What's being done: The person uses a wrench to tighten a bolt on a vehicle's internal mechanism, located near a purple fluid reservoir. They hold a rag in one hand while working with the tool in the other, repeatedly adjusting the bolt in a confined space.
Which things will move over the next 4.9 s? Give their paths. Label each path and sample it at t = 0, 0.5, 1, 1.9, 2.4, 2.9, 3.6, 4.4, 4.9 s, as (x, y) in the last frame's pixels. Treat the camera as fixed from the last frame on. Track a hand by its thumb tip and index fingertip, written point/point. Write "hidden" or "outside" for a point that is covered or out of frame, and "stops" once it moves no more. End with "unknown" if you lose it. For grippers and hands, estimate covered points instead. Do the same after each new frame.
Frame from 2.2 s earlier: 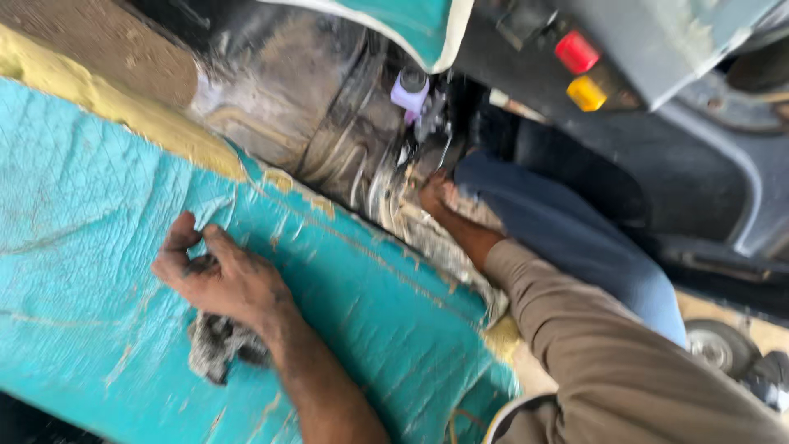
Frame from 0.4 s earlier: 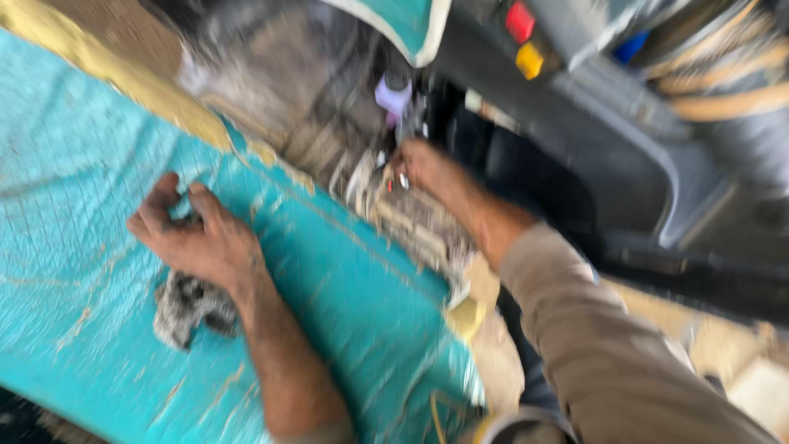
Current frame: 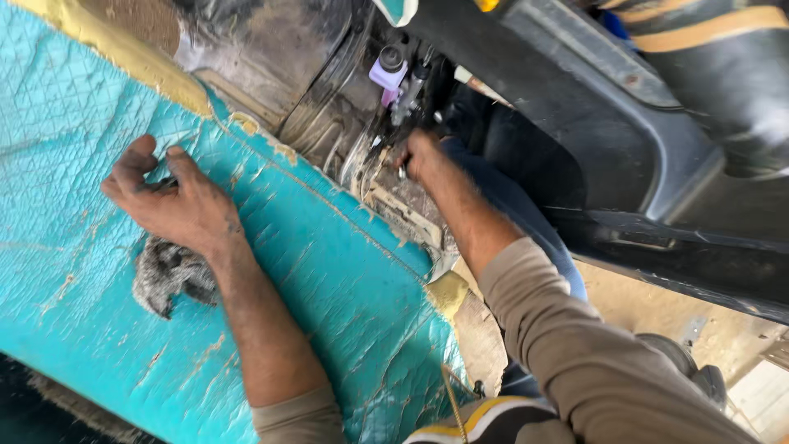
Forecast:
silver ring wrench: (406, 163) (448, 118) (446, 104) (444, 115) (443, 121) (443, 121) (450, 114) (435, 120) (437, 124)
left hand: (178, 158)/(159, 148) (180, 156)/(160, 144) (188, 166)/(170, 150) (449, 101)/(447, 98) (449, 97)/(454, 90) (440, 103)/(446, 96) (433, 99)/(442, 96) (443, 96)/(452, 88) (451, 101)/(459, 87)
right hand: (406, 139)/(406, 143) (465, 129)/(462, 125) (463, 110)/(460, 108) (451, 119)/(458, 103) (458, 129)/(458, 126) (448, 132)/(456, 121) (474, 94)/(481, 71) (437, 126)/(444, 115) (416, 198)/(422, 194)

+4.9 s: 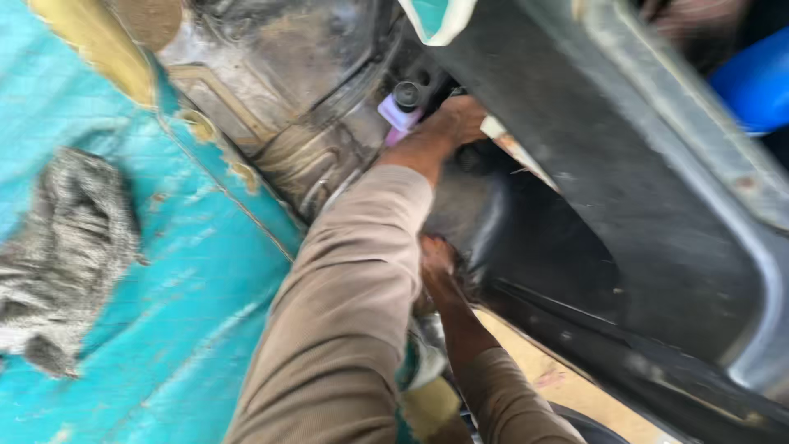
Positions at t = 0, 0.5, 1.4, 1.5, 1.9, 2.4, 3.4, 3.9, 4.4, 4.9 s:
silver ring wrench: (460, 160) (462, 165) (443, 182) (444, 182) (458, 176) (460, 184) (452, 183) (451, 182) (456, 167) (454, 185)
left hand: (482, 136)/(495, 123) (469, 135)/(497, 122) (467, 137)/(509, 130) (461, 133)/(500, 126) (465, 129)/(500, 122) (468, 140)/(496, 130) (462, 132)/(495, 124) (463, 131)/(500, 125) (497, 131)/(517, 122) (463, 129)/(496, 126)
right hand: (421, 235)/(429, 233) (479, 176)/(477, 175) (455, 210)/(451, 195) (453, 206)/(453, 191) (466, 202)/(465, 188) (471, 199)/(469, 187) (459, 197)/(458, 183) (460, 197)/(459, 183) (469, 164)/(468, 159) (460, 196)/(460, 188)

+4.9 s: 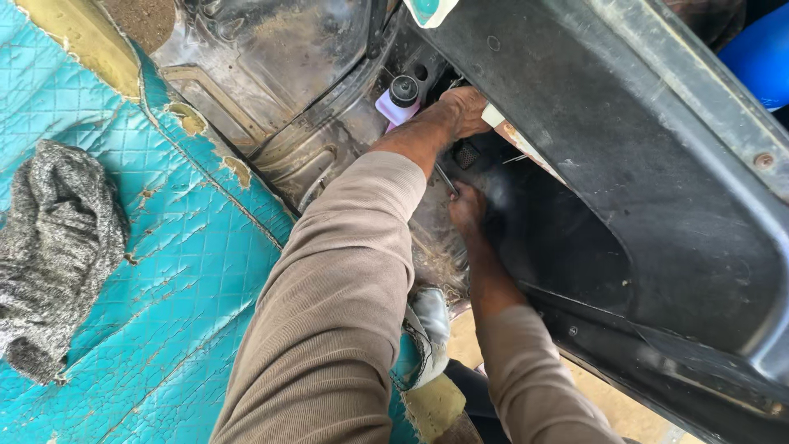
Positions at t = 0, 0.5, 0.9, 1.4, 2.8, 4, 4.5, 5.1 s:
silver ring wrench: (446, 180) (446, 155) (449, 176) (446, 152) hidden (465, 184) (465, 249) (415, 323)
grey knitted rag: (59, 257) (59, 257) (59, 257) (59, 257) (59, 257) (59, 257) (59, 257) outside
left hand: (454, 121)/(487, 118) (465, 121)/(481, 113) (463, 126)/(483, 118) (466, 124)/(485, 113) (474, 123)/(483, 113) (456, 134)/(465, 122) (449, 138)/(458, 124) (115, 241)/(41, 231)
right hand: (453, 191)/(452, 184) (477, 131)/(477, 127) (458, 192)/(456, 175) (463, 157)/(461, 155) (456, 180)/(460, 179) (477, 193)/(481, 201) (480, 291)/(484, 299) (454, 398)/(456, 376)

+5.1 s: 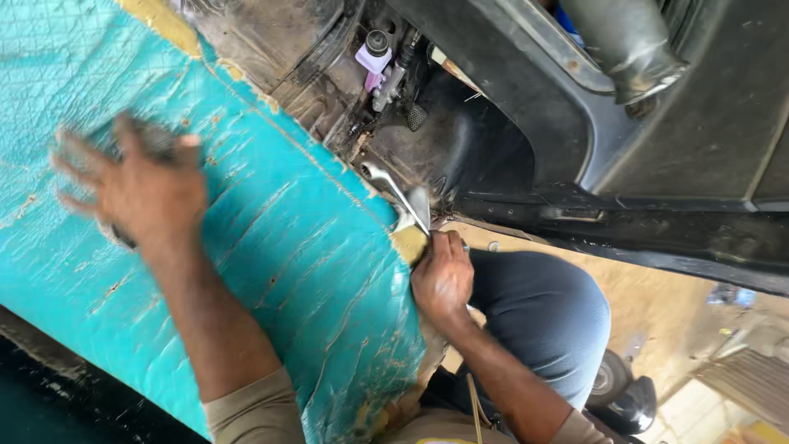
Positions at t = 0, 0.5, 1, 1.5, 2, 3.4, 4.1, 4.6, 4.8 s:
silver ring wrench: (402, 201) (406, 196) (403, 194) (407, 197) (428, 196) (404, 207) (398, 210) (405, 207) (406, 207)
grey knitted rag: (138, 179) (107, 200) (96, 206) (102, 207) (107, 197) (84, 203) stops
left hand: (197, 137)/(148, 130) (137, 147)/(115, 146) (125, 149)/(114, 151) (133, 154)/(117, 153) (136, 146)/(120, 145) (102, 145)/(120, 177) stops
right hand: (433, 250)/(434, 233) (430, 252)/(428, 237) (429, 249)/(428, 233) (433, 249)/(431, 234) (435, 248)/(448, 242) (427, 263)/(427, 249) stops

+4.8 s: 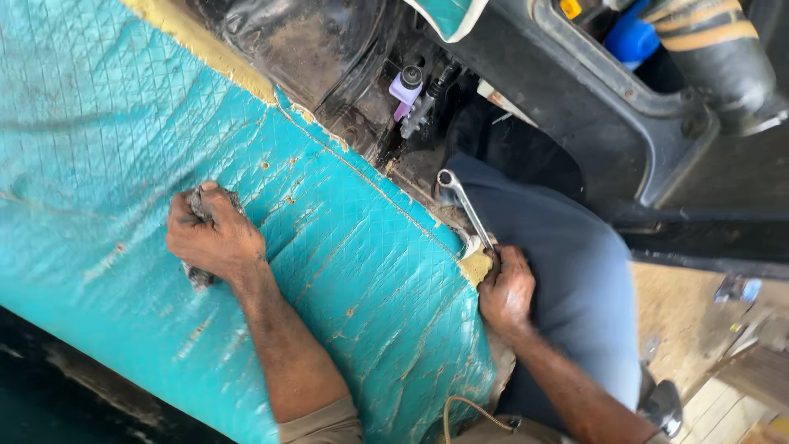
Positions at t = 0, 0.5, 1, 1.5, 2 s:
silver ring wrench: (469, 211) (477, 148) (430, 156) (429, 153) (436, 152)
right hand: (496, 251)/(495, 250) (476, 204)/(494, 187) (438, 167)/(436, 175) (425, 162)/(421, 165) (428, 169)/(425, 171)

